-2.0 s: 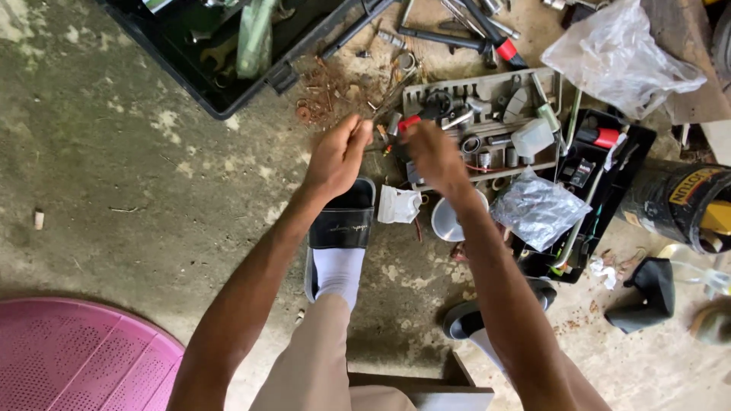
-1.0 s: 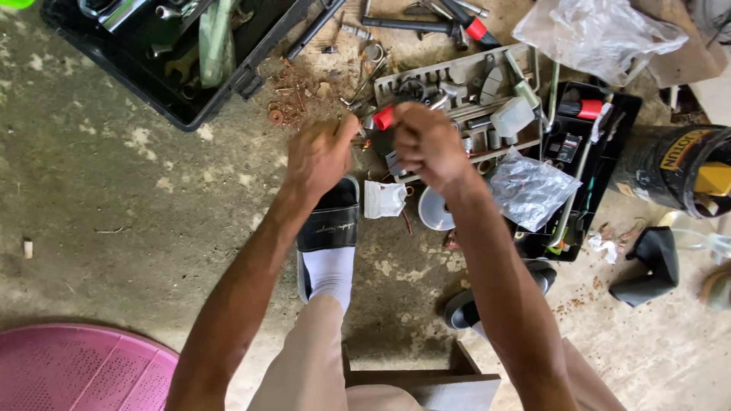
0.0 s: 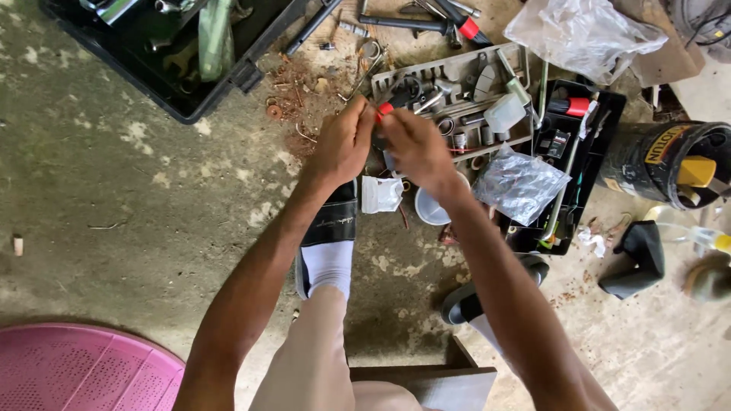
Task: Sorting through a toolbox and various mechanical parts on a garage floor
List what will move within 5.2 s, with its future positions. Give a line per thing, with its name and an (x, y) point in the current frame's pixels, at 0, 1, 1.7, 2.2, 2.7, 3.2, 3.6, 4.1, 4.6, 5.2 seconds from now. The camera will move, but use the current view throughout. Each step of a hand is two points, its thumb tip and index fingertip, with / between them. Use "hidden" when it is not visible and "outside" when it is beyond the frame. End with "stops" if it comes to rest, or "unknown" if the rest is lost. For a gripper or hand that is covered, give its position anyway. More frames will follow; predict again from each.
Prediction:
thin metal rod: hidden (470, 92) (621, 176) outside hidden hidden hidden hidden hidden hidden
small metal pins: hidden (495, 101) (628, 169) outside outside hidden hidden hidden hidden hidden
left hand: (369, 110)/(371, 124) (451, 111)/(453, 133) (620, 185)/(585, 201) (730, 176)/(702, 185) outside/(730, 159) outside (712, 144)/(688, 145) (494, 16)/(471, 18) (364, 66)/(369, 66) (353, 66)/(373, 42)
right hand: (390, 118)/(386, 135) (497, 109)/(485, 120) (656, 151)/(637, 151) outside outside outside outside/(726, 143) (623, 118)/(613, 107) (461, 96)/(452, 71) (448, 75)/(433, 64)

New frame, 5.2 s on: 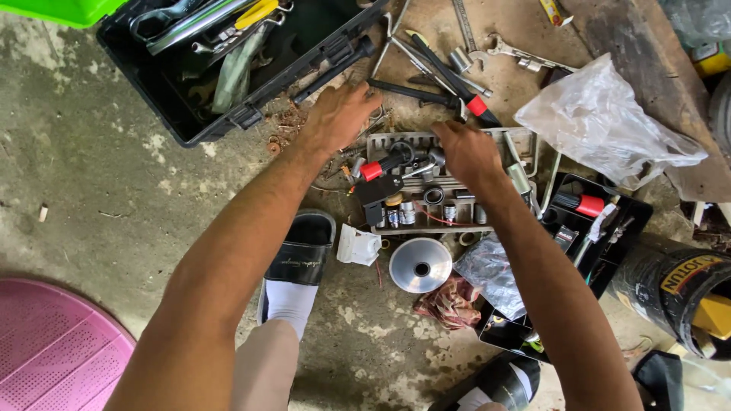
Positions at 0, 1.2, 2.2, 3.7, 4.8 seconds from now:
small metal ring clamp: (375, 112) (358, 90) (400, 90) (389, 129) hidden
left hand: (358, 117)/(379, 99) (357, 86)/(358, 90) (359, 75)/(364, 79) (346, 127)/(340, 123) (334, 128)/(341, 116)
right hand: (446, 142)/(434, 129) (413, 134)/(409, 128) (402, 94)/(404, 86) (392, 113)/(388, 122) (365, 146)/(363, 149)

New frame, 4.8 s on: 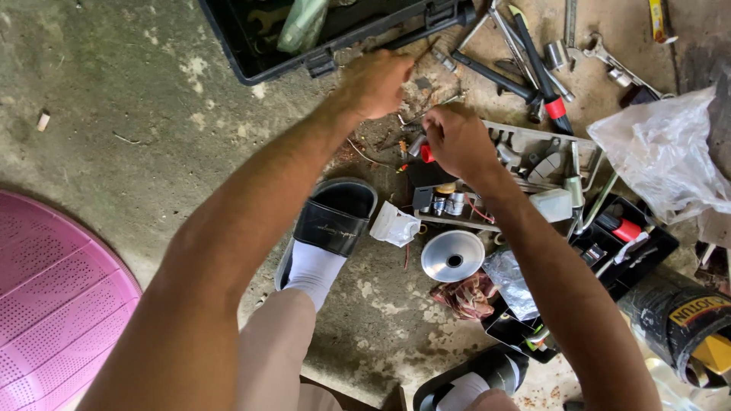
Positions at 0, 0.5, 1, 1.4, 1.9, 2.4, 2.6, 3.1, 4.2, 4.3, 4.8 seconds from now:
gray socket tray with tools: (505, 177) (503, 177) (522, 167) (530, 150) stops
bunch of thin wire scraps: hidden hidden hidden hidden hidden hidden hidden hidden (362, 104) (359, 104) (376, 113)
left hand: (397, 94)/(409, 83) (401, 147)/(414, 143) (407, 152)/(426, 129) (424, 193)/(420, 170) (434, 195)/(434, 171) (383, 128)/(393, 124) (377, 132)/(383, 133) (386, 137)/(386, 123) (366, 108)/(370, 102) (366, 110)/(368, 104) (382, 115)/(379, 113)
right hand: (430, 123)/(426, 125) (461, 115)/(461, 114) (520, 77)/(521, 79) (518, 115)/(522, 129) (507, 179)/(501, 172) (417, 148)/(412, 141) (409, 148)/(401, 131) (411, 160)/(418, 154) (421, 134)/(408, 127) (421, 136)/(414, 117) (380, 123)/(376, 130)

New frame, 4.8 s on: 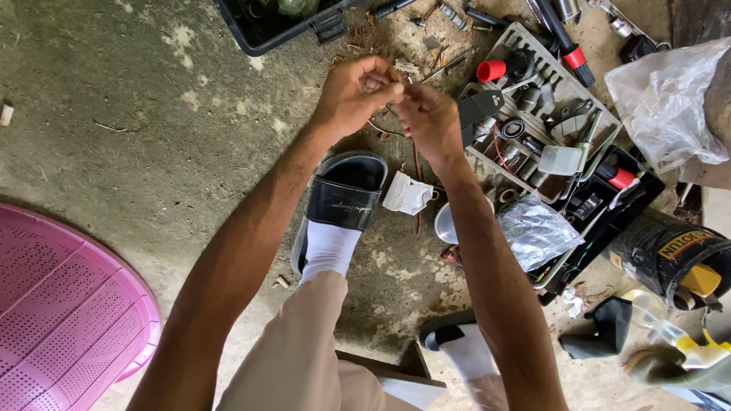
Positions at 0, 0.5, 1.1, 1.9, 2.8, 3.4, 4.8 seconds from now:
bunch of thin wire scraps: (394, 87) (398, 77) (367, 67) (349, 76) (369, 72) (384, 69) hidden
left hand: (401, 89)/(398, 87) (399, 72)/(391, 78) (368, 79)/(360, 71) (349, 76)/(348, 68) (362, 75)/(363, 69) (381, 67)/(379, 79) (338, 82)/(335, 76)
right hand: (397, 98)/(392, 105) (400, 88)/(406, 86) (403, 107)/(399, 104) (425, 103)/(428, 114) (414, 108)/(407, 110) (417, 99)/(411, 94) (428, 119)/(421, 114)

